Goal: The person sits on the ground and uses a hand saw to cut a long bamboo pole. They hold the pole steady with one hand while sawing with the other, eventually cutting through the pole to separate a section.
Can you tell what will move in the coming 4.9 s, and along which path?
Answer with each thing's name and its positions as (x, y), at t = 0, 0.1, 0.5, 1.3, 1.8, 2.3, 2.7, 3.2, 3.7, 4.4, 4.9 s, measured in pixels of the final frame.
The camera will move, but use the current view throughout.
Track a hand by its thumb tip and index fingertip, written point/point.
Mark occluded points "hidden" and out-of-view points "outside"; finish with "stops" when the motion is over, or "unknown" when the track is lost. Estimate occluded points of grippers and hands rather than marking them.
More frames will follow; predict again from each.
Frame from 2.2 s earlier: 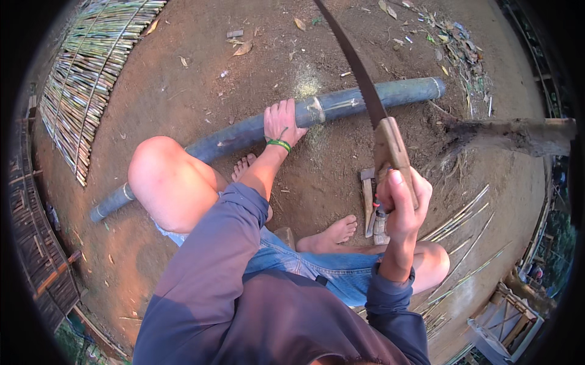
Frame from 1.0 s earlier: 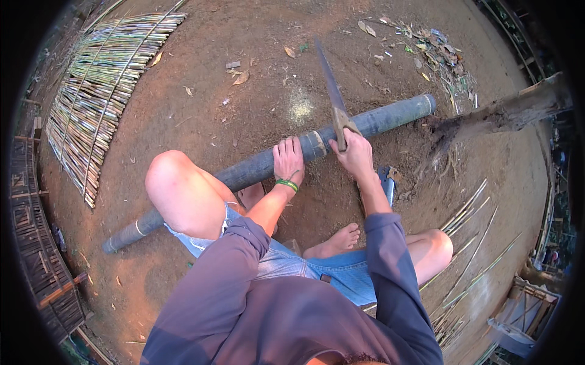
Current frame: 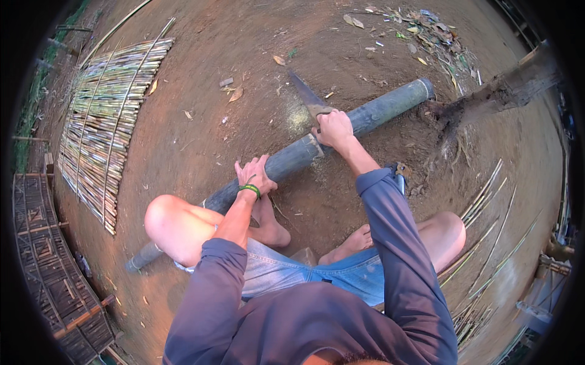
hand saw with wooden handle: (314, 103) (315, 102) (322, 100) (309, 88) (363, 115) (373, 127) (372, 127) (374, 110) (338, 113) (320, 138) (314, 129)
long thick bamboo pole: (279, 165) (279, 165) (281, 165) (276, 139) (282, 136) (270, 119) (252, 123) (264, 152) (252, 146) stops
left hand: (274, 188)/(267, 158) (273, 189)/(268, 157) (279, 184)/(273, 153) (265, 173)/(240, 146) (290, 149)/(280, 120) (277, 124)/(276, 104) (281, 123)/(273, 100) (291, 150)/(295, 136) (302, 146)/(288, 121) (302, 121)/(289, 118) (301, 119)/(289, 118)
right hand: (314, 132)/(323, 127) (316, 131)/(325, 127) (324, 127)/(334, 123) (309, 112)/(319, 110) (339, 141)/(347, 147) (347, 152)/(356, 157) (348, 152)/(356, 149) (352, 142)/(357, 137) (335, 142)/(339, 148) (330, 172)/(333, 178) (326, 157)/(328, 169)

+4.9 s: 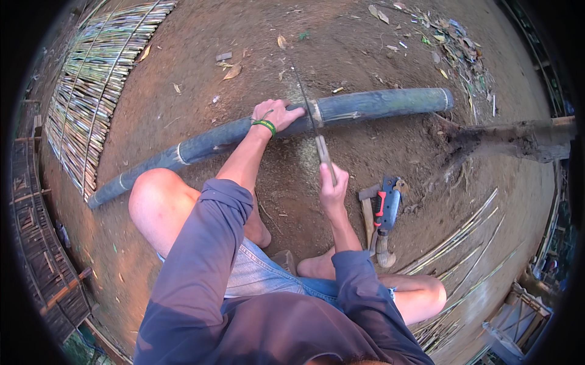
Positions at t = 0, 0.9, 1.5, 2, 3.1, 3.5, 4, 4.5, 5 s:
hand saw with wooden handle: (314, 128) (317, 143) (310, 100) (317, 119) (314, 136) (302, 102) (319, 126) (307, 107) (316, 124)
left hand: (301, 112)/(287, 107) (299, 133)/(283, 112) (304, 133)/(289, 112) (302, 135)/(286, 114) (300, 138)/(286, 117) (302, 137)/(289, 116) stops
right hand: (323, 163)/(323, 176) (328, 186)/(326, 195) (320, 139)/(319, 157) (327, 152)/(326, 169) (325, 175)/(324, 183) (315, 141)/(314, 156) (332, 168)/(332, 185) (321, 148)/(320, 164) (329, 165)/(329, 182)

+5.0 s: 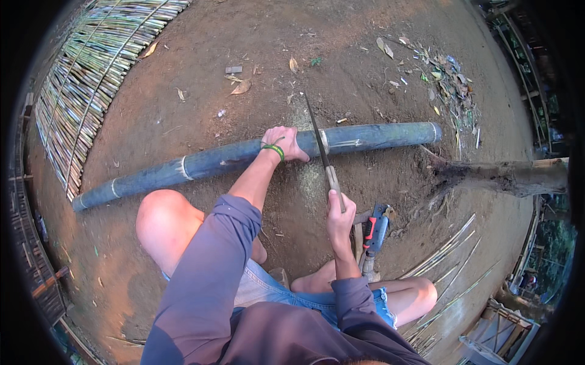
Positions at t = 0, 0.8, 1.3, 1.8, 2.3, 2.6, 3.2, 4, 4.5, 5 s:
hand saw with wooden handle: (323, 154) (320, 165) (322, 149) (318, 161) (320, 144) (323, 173) (327, 189) (319, 150) (324, 184) (324, 158)
long thick bamboo pole: (250, 151) (246, 158) (252, 158) (249, 166) (254, 164) (249, 166) (249, 173) (256, 174) (249, 177) (256, 177)
left hand: (305, 159)/(290, 138) (301, 162)/(289, 139) (301, 165)/(293, 138) (298, 166)/(293, 141) (302, 172)/(294, 143) (301, 176)/(292, 151) (298, 176)/(293, 150) (302, 175)/(300, 150) (303, 182)/(293, 157) (306, 183)/(299, 157)
right hand: (332, 193)/(330, 209) (329, 197)/(326, 207) (326, 195)/(324, 202) (327, 191)/(324, 201) (329, 174)/(327, 188) (334, 213)/(331, 225) (334, 215)/(331, 224) (331, 187)/(328, 196) (334, 216)/(331, 224) (331, 202)/(329, 209)

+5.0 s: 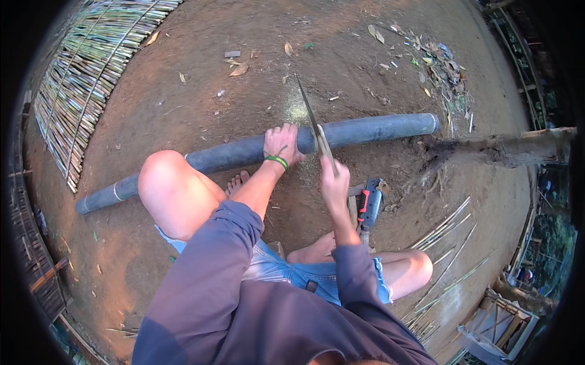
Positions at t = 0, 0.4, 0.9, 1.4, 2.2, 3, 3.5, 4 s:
hand saw with wooden handle: (314, 127) (314, 136) (329, 158) (320, 148) (311, 116) (311, 121) (317, 148) (313, 135)
long thick bamboo pole: (251, 150) (249, 152) (251, 154) (244, 139) (247, 141) (248, 144) (247, 147) (249, 148)
left hand: (299, 155)/(292, 130) (296, 159)/(291, 133) (295, 153)/(290, 127) (294, 146)/(284, 118) (298, 146)/(288, 122) (299, 150)/(289, 127) stops
right hand: (323, 167)/(321, 176) (327, 173)/(325, 182) (333, 203)/(330, 207) (331, 186)/(330, 196) (324, 153)/(325, 168) (321, 155)/(319, 162) (328, 177)/(326, 181) (325, 173)/(324, 177)

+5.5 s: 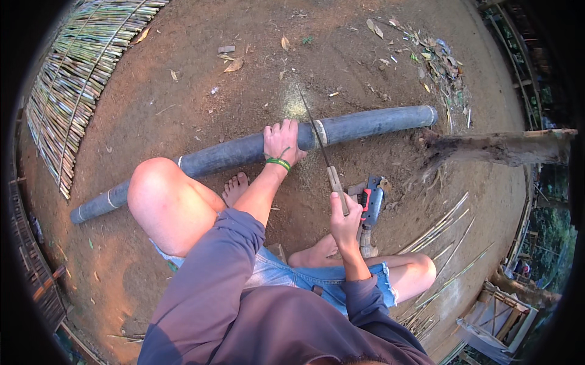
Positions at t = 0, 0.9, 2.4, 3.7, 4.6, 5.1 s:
hand saw with wooden handle: (324, 153) (322, 155) (319, 124) (324, 149) (348, 91) (329, 152)
right hand: (333, 189)/(332, 197) (327, 183)/(327, 186) (335, 166)/(333, 176) (336, 181)/(334, 181) (360, 123)/(350, 137) (340, 188)/(335, 201)

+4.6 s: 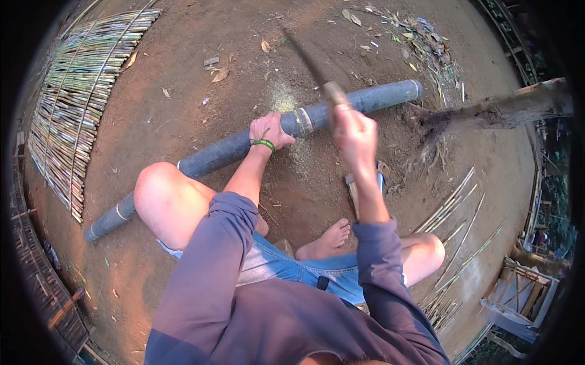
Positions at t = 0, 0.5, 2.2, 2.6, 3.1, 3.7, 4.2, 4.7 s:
hand saw with wooden handle: (322, 80) (316, 142) (297, 124) (313, 148) (365, 90) (323, 159) (316, 151) (307, 140)
left hand: (291, 138)/(279, 120) (293, 142)/(280, 119) (290, 141)/(277, 121) (289, 138)/(274, 119) (288, 139)/(278, 118) (293, 150)/(282, 122) (291, 149)/(283, 127) (288, 149)/(282, 126)
right hand: (337, 109)/(332, 124) (331, 175)/(329, 189) (316, 162)/(317, 168) (315, 160)/(312, 160) (376, 135)/(369, 154) (338, 199)/(338, 212) (330, 191)/(331, 201) (321, 175)/(323, 187)

